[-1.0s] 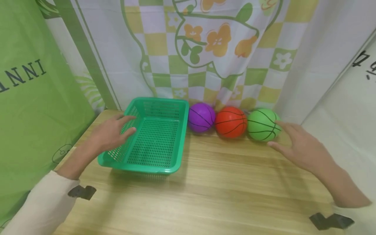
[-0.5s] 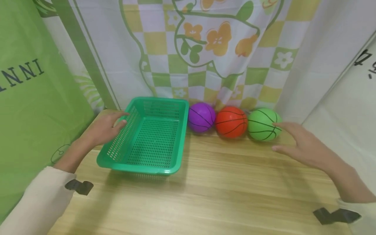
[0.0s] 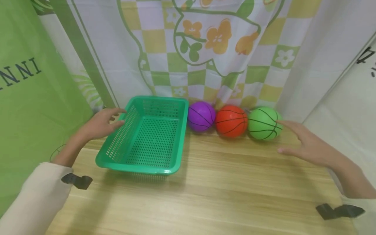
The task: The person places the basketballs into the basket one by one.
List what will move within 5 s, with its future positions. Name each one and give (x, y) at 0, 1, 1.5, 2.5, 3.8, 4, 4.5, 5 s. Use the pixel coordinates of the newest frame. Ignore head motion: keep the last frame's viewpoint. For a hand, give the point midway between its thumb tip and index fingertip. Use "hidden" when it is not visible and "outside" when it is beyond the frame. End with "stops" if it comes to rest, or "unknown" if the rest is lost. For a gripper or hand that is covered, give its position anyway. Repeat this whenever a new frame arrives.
green basketball: (265, 123) (265, 123) (265, 123) (265, 123) (265, 123) (265, 123) (270, 125) (273, 130)
left hand: (129, 116) (123, 121) (124, 124) (122, 123) stops
right hand: (278, 134) (286, 128) (285, 126) (287, 125) (275, 122) (273, 121) (276, 123) (281, 128)

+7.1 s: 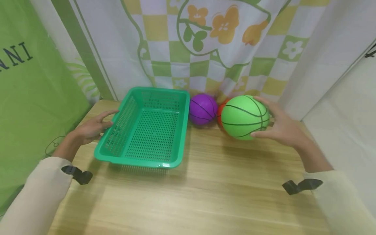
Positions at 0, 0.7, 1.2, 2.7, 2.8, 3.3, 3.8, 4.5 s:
green basketball: (245, 117) (219, 117) (195, 118) (156, 134) (156, 135) (154, 141) stops
right hand: (253, 116) (228, 116) (205, 117) (163, 137) (162, 138) (161, 144) stops

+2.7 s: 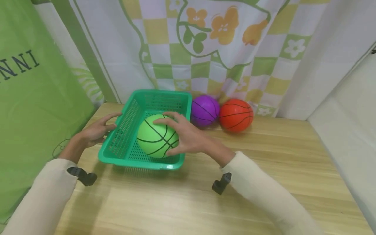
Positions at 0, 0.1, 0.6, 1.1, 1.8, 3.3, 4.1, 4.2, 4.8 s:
green basketball: (158, 136) (158, 137) (157, 142) (157, 145) (157, 145) (160, 143) stops
right hand: (164, 139) (163, 140) (162, 146) (161, 148) (161, 146) (219, 131) (251, 127) (253, 126) (259, 122)

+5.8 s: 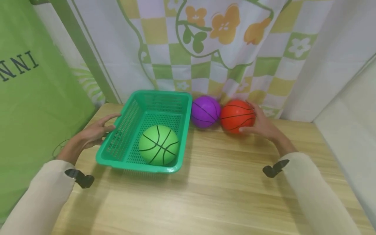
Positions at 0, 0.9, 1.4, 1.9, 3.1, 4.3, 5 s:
red basketball: (237, 117) (239, 118) (240, 124) (238, 125) (216, 114) (180, 106) (168, 107)
right hand: (245, 115) (244, 116) (244, 121) (243, 122) (222, 111) (185, 104) (170, 108)

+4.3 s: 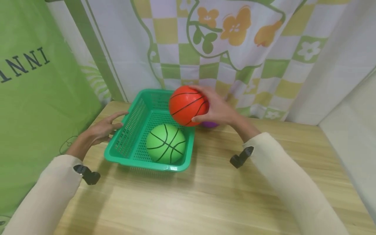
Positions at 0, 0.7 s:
red basketball: (189, 106) (176, 106)
right hand: (193, 104) (178, 108)

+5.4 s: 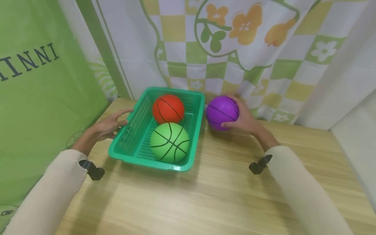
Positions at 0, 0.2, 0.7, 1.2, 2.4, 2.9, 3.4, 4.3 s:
purple basketball: (223, 113) (225, 110) (212, 104) (194, 100) (146, 108) (144, 110) (143, 117) (144, 123)
right hand: (227, 110) (229, 107) (215, 100) (198, 98) (146, 110) (144, 112) (138, 116) (140, 120)

